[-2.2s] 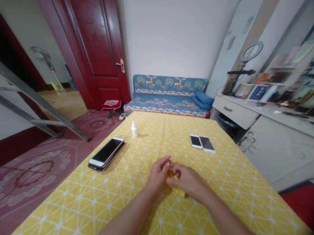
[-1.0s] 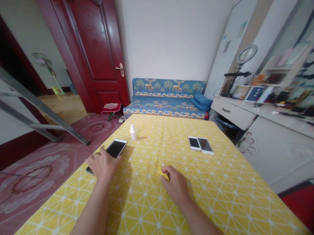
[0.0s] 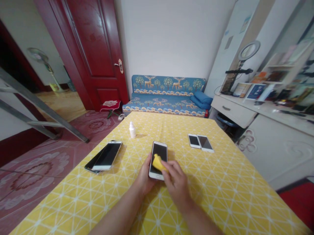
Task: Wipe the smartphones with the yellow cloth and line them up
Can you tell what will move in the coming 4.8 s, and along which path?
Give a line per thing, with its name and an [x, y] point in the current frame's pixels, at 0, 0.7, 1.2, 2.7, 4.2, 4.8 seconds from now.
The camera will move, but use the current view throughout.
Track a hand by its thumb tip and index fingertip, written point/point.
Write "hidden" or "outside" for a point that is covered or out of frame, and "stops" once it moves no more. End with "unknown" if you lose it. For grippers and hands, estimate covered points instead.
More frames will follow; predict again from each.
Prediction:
yellow cloth: [158, 163] [181, 152] [152, 171] [180, 159] [151, 175] [176, 157]
white smartphone in red case: [158, 160] [169, 175] [162, 161] [163, 173] [156, 162] [164, 180]
left hand: [154, 153]/[164, 157] [168, 164]/[178, 173] [155, 156]/[166, 169] [163, 169]/[177, 172] [150, 153]/[166, 162] [167, 162]/[177, 181]
right hand: [167, 170]/[162, 161] [183, 158]/[181, 149] [159, 182]/[151, 172] [183, 161]/[180, 154] [158, 180]/[150, 170] [178, 163]/[175, 152]

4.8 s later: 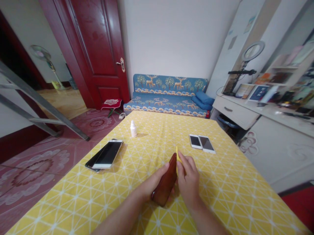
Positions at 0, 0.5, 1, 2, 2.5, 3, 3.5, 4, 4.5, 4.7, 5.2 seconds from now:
yellow cloth: [178, 157] [153, 192] [159, 193] [159, 193] [159, 193] [159, 193] [154, 192] [156, 181] [156, 182] [157, 182] [175, 167]
white smartphone in red case: [165, 180] [146, 154] [161, 160] [220, 145] stops
white smartphone with white back: [108, 154] [108, 154] [108, 154] [108, 154] [108, 154] [108, 154] [108, 154] [108, 154] [111, 151] [114, 151] [151, 157]
left hand: [168, 162]/[178, 181] [145, 148]/[145, 149] [160, 157]/[157, 150] [167, 160]/[168, 159] [168, 160]/[167, 159] [165, 159]/[166, 158] [163, 158]/[163, 156] [133, 148]/[135, 142] [116, 153]/[105, 144] [120, 156]/[106, 144] [155, 155]/[153, 155]
right hand: [179, 163]/[176, 152] [155, 185]/[154, 190] [169, 166]/[171, 157] [229, 148]/[228, 151] [190, 145]/[188, 139] [178, 153]/[176, 157] [161, 196]/[154, 192] [160, 181]/[157, 183] [160, 182]/[157, 184] [160, 183]/[156, 183] [177, 168]/[175, 169]

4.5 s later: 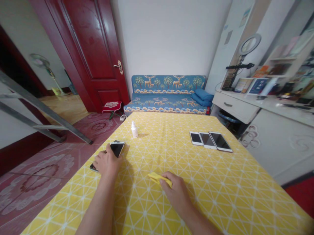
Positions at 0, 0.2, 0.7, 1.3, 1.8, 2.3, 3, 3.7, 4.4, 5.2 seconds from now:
yellow cloth: [159, 178] [160, 178] [175, 163] [161, 166] [188, 153] [160, 168] [171, 157] [190, 154] [173, 166] [164, 164]
white smartphone with white back: [114, 152] [117, 152] [153, 156] [167, 156] [177, 174] [169, 159] [174, 168] [175, 165] [162, 155] [167, 158]
left hand: [120, 154]/[108, 145] [123, 156]/[109, 145] [157, 153]/[155, 154] [160, 155]/[169, 161] [175, 164]/[184, 173] [163, 156]/[175, 170] [165, 157]/[178, 175] [170, 161]/[176, 157] [165, 157]/[164, 157] [164, 155]/[177, 164]
right hand: [163, 179]/[160, 181] [163, 180]/[160, 180] [179, 164]/[177, 165] [168, 174]/[160, 168] [190, 158]/[187, 149] [166, 180]/[159, 172] [177, 168]/[170, 158] [191, 158]/[191, 151] [173, 170]/[175, 167] [169, 175]/[164, 168]

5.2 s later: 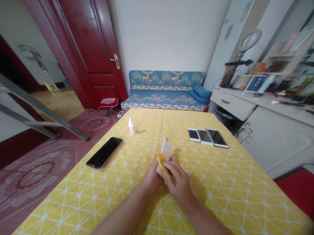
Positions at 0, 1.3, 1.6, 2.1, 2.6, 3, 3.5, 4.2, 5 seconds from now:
yellow cloth: [161, 161] [155, 185] [162, 207] [162, 207] [162, 207] [162, 207] [150, 212] [153, 210] [164, 168]
white smartphone with white back: [164, 155] [149, 150] [161, 150] [209, 158] [228, 162] [228, 159] [232, 161] stops
black smartphone: [104, 152] [104, 152] [104, 152] [104, 152] [104, 152] [104, 152] [106, 149] [123, 139] [164, 159]
left hand: [161, 152]/[174, 160] [145, 146]/[154, 143] [160, 152]/[158, 143] [168, 159]/[166, 148] [172, 160]/[172, 156] [173, 161]/[173, 157] [116, 144]/[105, 139] [135, 142]/[120, 135] [159, 152]/[169, 156]
right hand: [166, 171]/[161, 165] [164, 184]/[159, 185] [166, 170]/[172, 152] [215, 163]/[215, 155] [221, 165]/[223, 158] [216, 156]/[217, 151] [147, 196]/[143, 195] [151, 227]/[142, 205] [165, 169]/[161, 166]

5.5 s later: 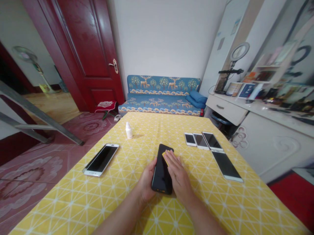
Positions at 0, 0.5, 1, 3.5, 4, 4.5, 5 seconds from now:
yellow cloth: [165, 155] [168, 154] [146, 170] [153, 170] [174, 160] [173, 183] [173, 183]
black smartphone: [163, 169] [156, 167] [150, 165] [150, 164] [167, 178] [156, 157] [190, 166]
right hand: [169, 167]/[164, 154] [172, 169]/[164, 160] [150, 190]/[137, 181] [153, 188]/[143, 175] [178, 165]/[174, 151] unknown

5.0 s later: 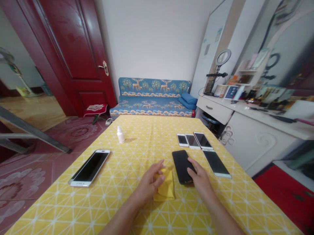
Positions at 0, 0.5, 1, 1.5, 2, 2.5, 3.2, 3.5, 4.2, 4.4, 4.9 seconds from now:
yellow cloth: [166, 185] [166, 185] [166, 185] [166, 185] [166, 185] [166, 185] [155, 189] [155, 182] [157, 181] [156, 181] [166, 176]
white smartphone with white back: [216, 163] [216, 163] [212, 158] [213, 155] stops
black smartphone: [183, 166] [202, 179] [204, 179] [202, 177] [199, 161] [199, 157] stops
white smartphone with rounded corners: [91, 166] [91, 166] [91, 166] [91, 166] [91, 166] [91, 166] [91, 166] [93, 164] [100, 164] [105, 161] [143, 159]
left hand: [165, 176]/[164, 162] [167, 181]/[170, 174] [167, 180]/[170, 174] [166, 178]/[169, 173] [165, 178]/[169, 173] [164, 178]/[168, 173] [144, 162]/[147, 158] [106, 161]/[95, 155] [111, 166]/[93, 163] [116, 163]/[99, 158] [142, 159]/[147, 157]
right hand: [188, 167]/[187, 157] [212, 182]/[208, 175] [212, 166]/[209, 158] [197, 200]/[190, 179] [194, 171]/[188, 161] [194, 163]/[188, 155] [157, 198]/[153, 181] [157, 183]/[153, 181] [161, 190]/[154, 179] [159, 188]/[155, 185] [165, 170]/[164, 172]

